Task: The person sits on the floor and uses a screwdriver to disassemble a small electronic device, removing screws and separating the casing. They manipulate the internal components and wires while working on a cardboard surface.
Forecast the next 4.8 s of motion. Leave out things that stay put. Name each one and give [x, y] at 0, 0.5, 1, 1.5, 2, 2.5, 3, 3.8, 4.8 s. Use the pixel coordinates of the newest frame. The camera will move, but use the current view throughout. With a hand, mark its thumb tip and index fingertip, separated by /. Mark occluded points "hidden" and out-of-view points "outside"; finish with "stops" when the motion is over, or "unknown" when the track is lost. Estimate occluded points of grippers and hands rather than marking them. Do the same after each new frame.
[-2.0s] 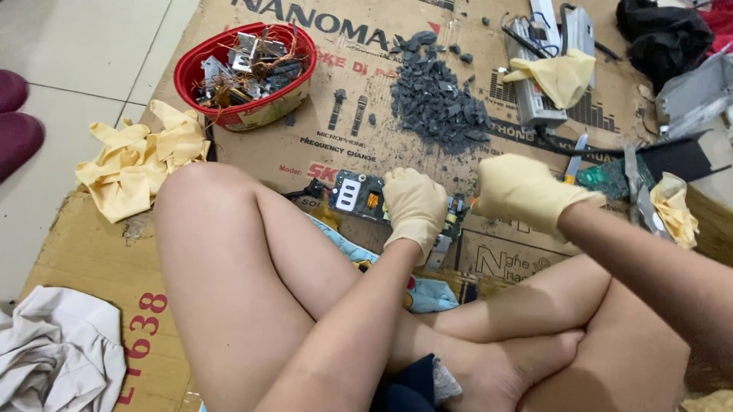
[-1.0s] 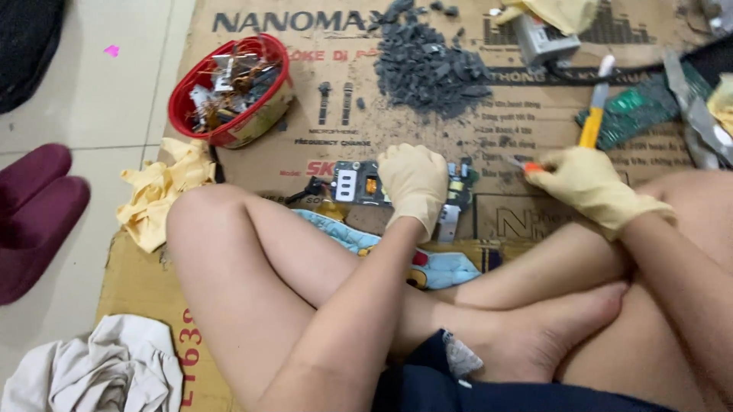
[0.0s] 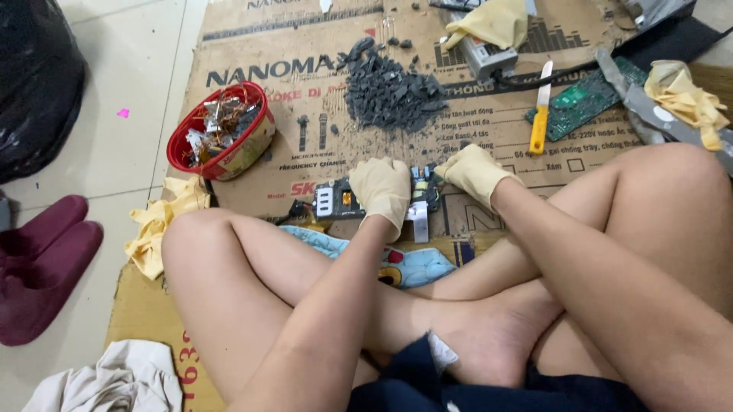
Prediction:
left hand: [397, 159]/[392, 173] [397, 155]/[392, 169] [394, 154]/[391, 168] [399, 155]/[395, 163] [401, 154]/[394, 167] [393, 154]/[391, 163] [392, 154]/[387, 157] stops
right hand: [440, 186]/[447, 178] [432, 162]/[441, 178] [436, 159]/[446, 172] [444, 158]/[446, 177] [438, 157]/[452, 174] [446, 156]/[434, 179] [449, 149]/[439, 176] [433, 146]/[445, 176] [428, 140]/[427, 167]

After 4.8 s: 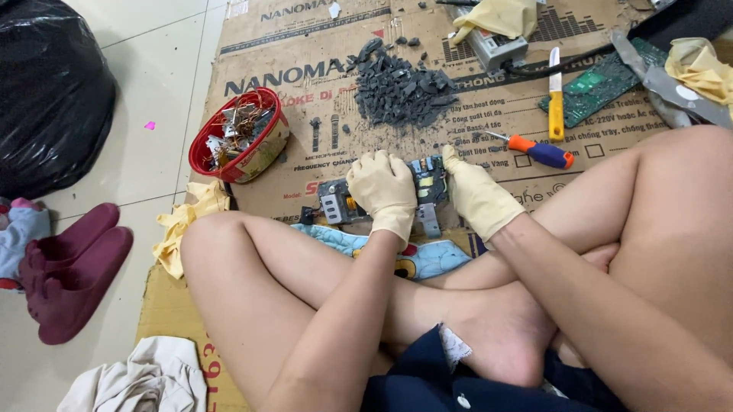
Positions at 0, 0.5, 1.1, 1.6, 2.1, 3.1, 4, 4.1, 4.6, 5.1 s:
left hand: [395, 156]/[388, 157] [424, 147]/[415, 173] [417, 148]/[410, 169] [418, 149]/[412, 170] [419, 150]/[412, 172] [421, 147]/[413, 170] [417, 149]/[410, 171] stops
right hand: [431, 141]/[433, 168] [452, 142]/[436, 160] [447, 146]/[442, 163] [443, 166]/[444, 158] [436, 166]/[446, 161] [437, 158]/[445, 166] [443, 161]/[434, 160] [444, 158]/[437, 160] [444, 148]/[434, 153] [431, 158]/[430, 174]

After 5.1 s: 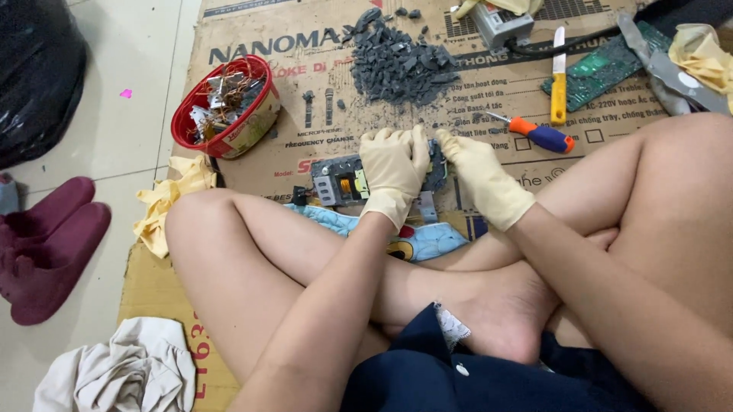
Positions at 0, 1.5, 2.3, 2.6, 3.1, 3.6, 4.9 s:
right hand: [436, 136]/[433, 153] [438, 142]/[449, 154] [440, 144]/[449, 150] [438, 141]/[449, 146] [445, 145]/[461, 152] [445, 141]/[451, 162] [448, 149]/[450, 163]

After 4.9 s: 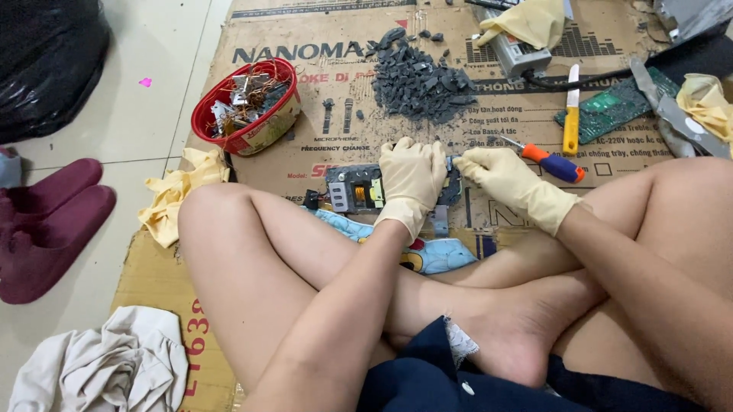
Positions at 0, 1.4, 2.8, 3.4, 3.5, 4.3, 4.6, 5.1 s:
right hand: [461, 166]/[462, 180] [458, 164]/[460, 179] [465, 167]/[471, 174] [463, 160]/[468, 172] [463, 162]/[467, 173] [475, 166]/[478, 166] [468, 166]/[467, 173] [469, 171]/[482, 180]

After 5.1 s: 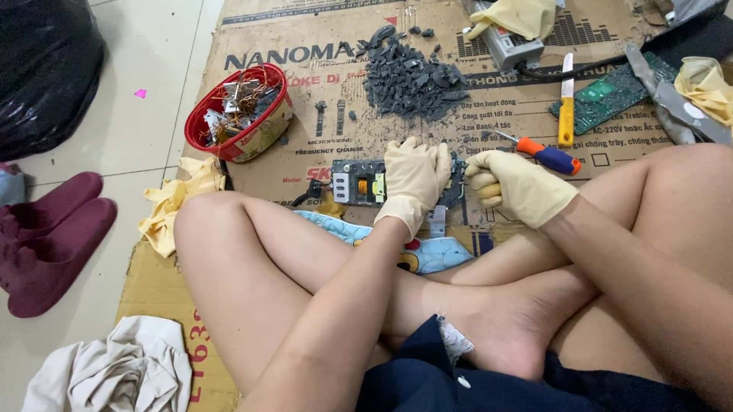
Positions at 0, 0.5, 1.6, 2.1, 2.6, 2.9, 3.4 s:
right hand: [466, 164]/[480, 172] [464, 161]/[464, 171] [465, 168]/[474, 170] [479, 183]/[476, 165] [465, 174]/[471, 169] [467, 164]/[468, 175] [471, 169]/[479, 169]

